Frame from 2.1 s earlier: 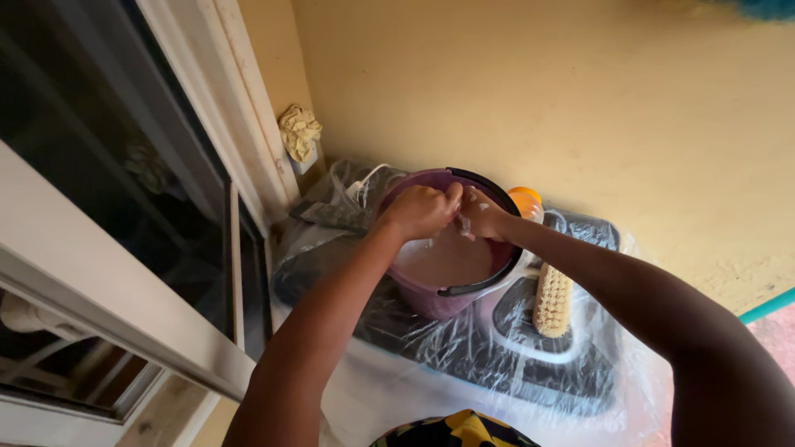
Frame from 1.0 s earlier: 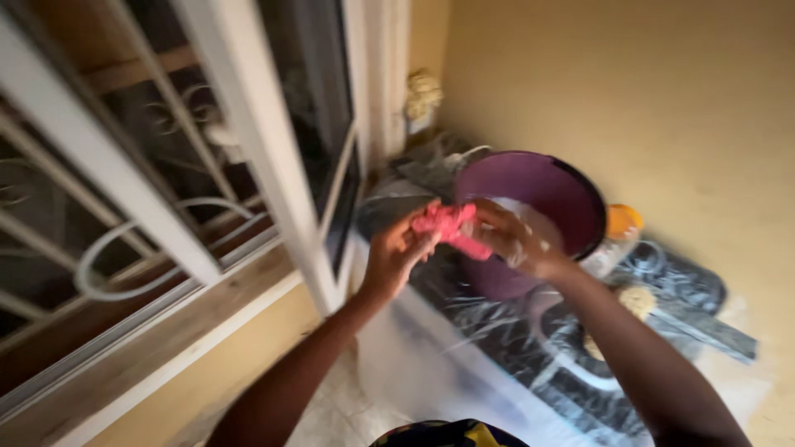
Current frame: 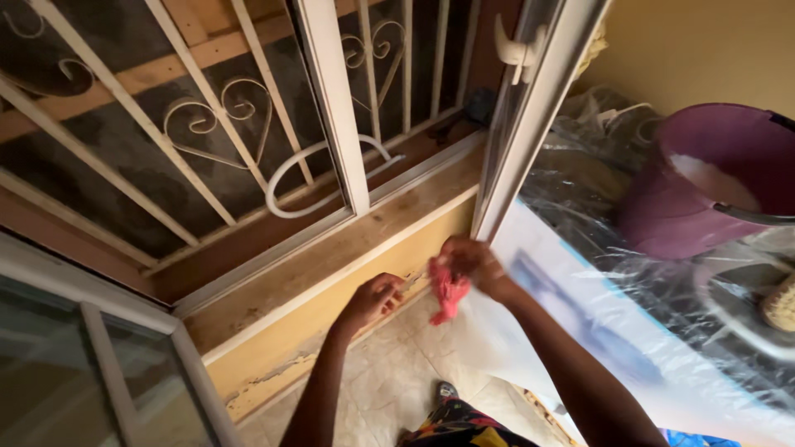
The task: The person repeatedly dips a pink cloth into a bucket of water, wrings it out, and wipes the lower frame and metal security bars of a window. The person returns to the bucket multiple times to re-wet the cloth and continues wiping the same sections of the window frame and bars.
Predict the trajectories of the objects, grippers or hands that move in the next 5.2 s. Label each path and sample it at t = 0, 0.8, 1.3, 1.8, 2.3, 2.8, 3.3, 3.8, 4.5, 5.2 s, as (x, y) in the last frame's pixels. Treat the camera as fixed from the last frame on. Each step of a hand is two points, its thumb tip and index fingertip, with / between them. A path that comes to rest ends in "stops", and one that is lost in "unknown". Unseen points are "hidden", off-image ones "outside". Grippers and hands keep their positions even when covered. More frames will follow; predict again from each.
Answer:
pink cloth: (446, 291) (431, 251) (400, 174) (333, 85) (295, 60) (287, 2) (319, 23) outside outside outside
left hand: (393, 287)/(399, 287) (417, 256)/(422, 264) (423, 182)/(423, 161) (313, 122)/(307, 112) (281, 116)/(283, 117) (270, 99)/(271, 99) (246, 49)/(248, 49) outside outside outside
right hand: (450, 268)/(446, 262) (427, 220)/(432, 219) (416, 174)/(423, 149) (354, 64)/(357, 49) (305, 50)/(313, 29) outside (282, 66)/(278, 26) outside outside outside

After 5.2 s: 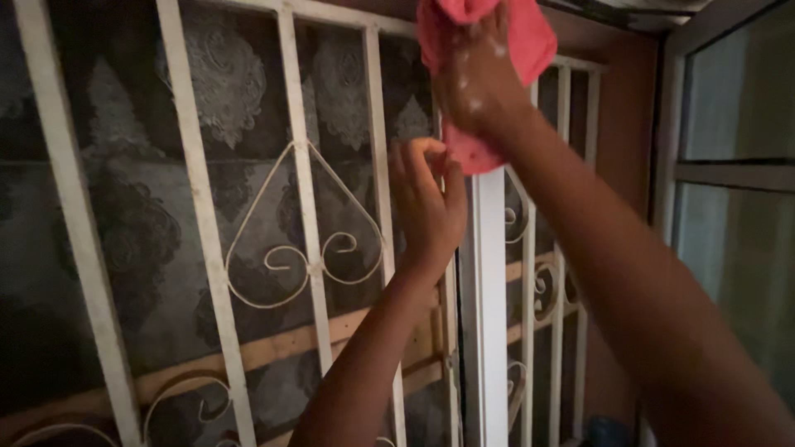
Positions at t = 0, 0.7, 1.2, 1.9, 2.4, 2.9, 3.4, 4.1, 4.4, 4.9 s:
pink cloth: (497, 56) (460, 83) (475, 338) (468, 179) outside (474, 307) outside outside outside outside
left hand: (452, 156)/(441, 151) (441, 126)/(424, 109) (441, 117)/(431, 106) (414, 210)/(413, 213) (422, 308)/(420, 304) (430, 391)/(431, 392) (405, 411)/(433, 418) outside outside outside
right hand: (442, 80)/(450, 62) (455, 12)/outside (505, 325)/(483, 315) (464, 150)/(505, 108) (468, 438)/(494, 406) (460, 297)/(501, 266) outside outside outside outside

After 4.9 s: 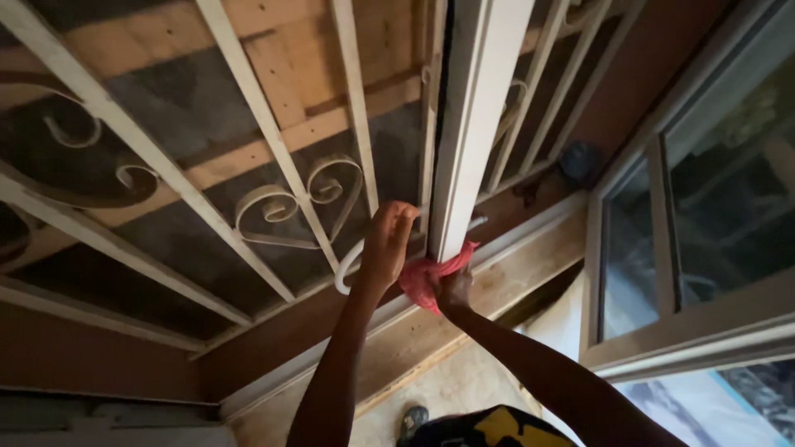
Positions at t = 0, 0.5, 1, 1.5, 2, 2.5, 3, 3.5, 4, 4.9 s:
pink cloth: (430, 276) (449, 286) (528, 304) (566, 265) (673, 267) (647, 130) (613, 209) (604, 266) (602, 162) (561, 271)
white-framed glass window sash with handle: (739, 137) (739, 137) (739, 137) (739, 137) outside outside outside outside outside outside
left hand: (409, 212)/(413, 213) (430, 279)/(421, 284) (490, 316)/(488, 288) (569, 274)/(584, 253) (667, 241)/(684, 265) (663, 107)/(661, 113) (630, 198)/(630, 201) (624, 276)/(624, 275) (615, 152)/(611, 147) (580, 268)/(573, 254)
right hand: (428, 269)/(456, 247) (462, 281)/(458, 277) (539, 296)/(532, 297) (646, 306)/(650, 298) (761, 338)/outside (745, 339)/(749, 336) (740, 329)/(737, 330) (731, 326)/(732, 322) (733, 336)/(726, 337) (718, 327)/(715, 328)

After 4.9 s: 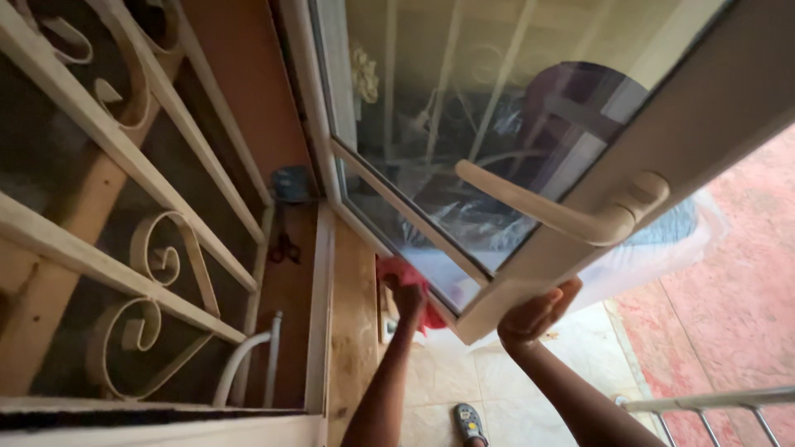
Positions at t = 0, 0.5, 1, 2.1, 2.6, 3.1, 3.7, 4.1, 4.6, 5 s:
pink cloth: (409, 289) (471, 339) (487, 355) (741, 218) (596, 296) (681, 269) (639, 301) (778, 197) (552, 333) (567, 318)
white-framed glass window sash with handle: (491, 81) (492, 83) (487, 84) (625, 94) (613, 75) (595, 57) (609, 44) (619, 58) (658, 69) (685, 150)
left hand: (416, 273)/(400, 267) (459, 302)/(452, 296) (484, 331)/(500, 342) (727, 233)/(717, 221) (713, 223)/(700, 202) (676, 227)/(667, 217) (684, 228)/(672, 211) (676, 229)/(674, 218) (700, 226)/(684, 214) (616, 264)/(597, 223)
right hand: (556, 294)/(547, 280) (572, 294)/(562, 271) (559, 288)/(567, 269) (702, 231)/(752, 197) (569, 311)/(621, 288) (715, 210)/(767, 194) (652, 219)/(664, 237) outside (561, 294)/(574, 310) (583, 280)/(597, 304)

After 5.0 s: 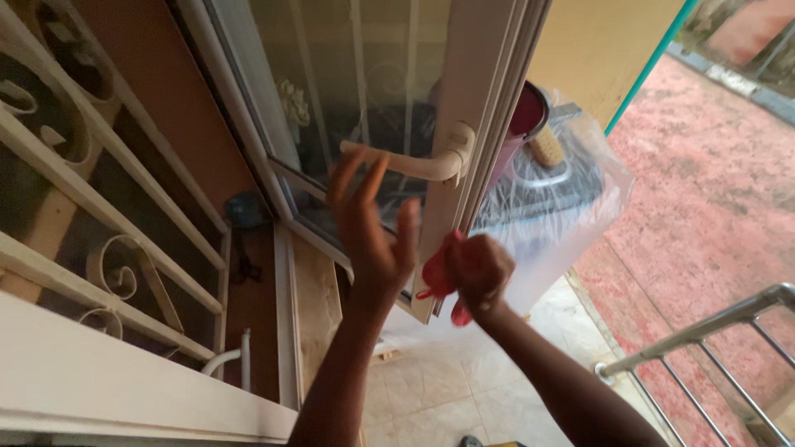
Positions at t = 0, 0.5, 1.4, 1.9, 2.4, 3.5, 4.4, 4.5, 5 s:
pink cloth: (445, 273) (436, 332) (436, 362) (457, 367) (443, 338) (505, 337) (492, 150) (488, 144) (503, 102)
white-framed glass window sash with handle: (354, 81) (354, 81) (354, 81) (354, 81) (354, 81) (354, 81) (322, 3) outside outside
left hand: (407, 195)/(382, 166) (393, 292)/(384, 288) (407, 329)/(401, 330) (439, 355)/(446, 324) (411, 319)/(401, 321) (441, 303)/(443, 296) (454, 128)/(446, 106) (453, 128)/(445, 104) (450, 135)/(443, 124)
right hand: (452, 240)/(465, 257) (429, 322)/(430, 318) (434, 328)/(437, 333) (485, 333)/(478, 332) (479, 347)/(479, 340) (544, 284)/(527, 295) (504, 37)/(516, 4) (489, 76)/(511, 24) outside

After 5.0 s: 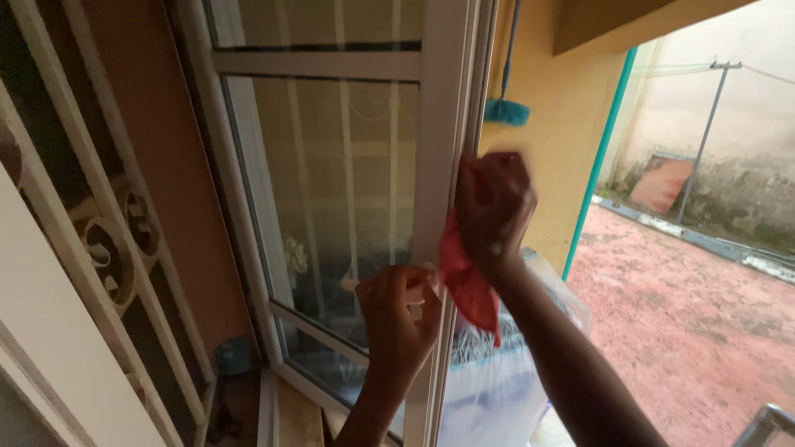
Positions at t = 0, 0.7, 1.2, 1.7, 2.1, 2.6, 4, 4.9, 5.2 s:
pink cloth: (467, 267) (458, 290) (480, 183) (474, 269) (481, 133) (479, 10) (483, 140) (468, 221) (462, 244)
white-framed glass window sash with handle: (333, 205) (333, 204) (332, 203) (336, 199) (333, 195) (316, 180) (324, 189) (337, 205) (335, 203)
left hand: (432, 288)/(427, 280) (436, 289)/(422, 285) (432, 282)/(422, 283) (445, 262)/(430, 253) (442, 248)/(417, 235) outside (477, 65)/outside (446, 246)/(416, 202) (443, 271)/(422, 236)
right hand: (465, 161)/(474, 165) (462, 207)/(464, 185) (486, 77)/(486, 38) (470, 188)/(472, 176) (484, 33)/(487, 21) outside (487, 54)/(473, 29) (496, 133)/(491, 108) (478, 168)/(482, 136)

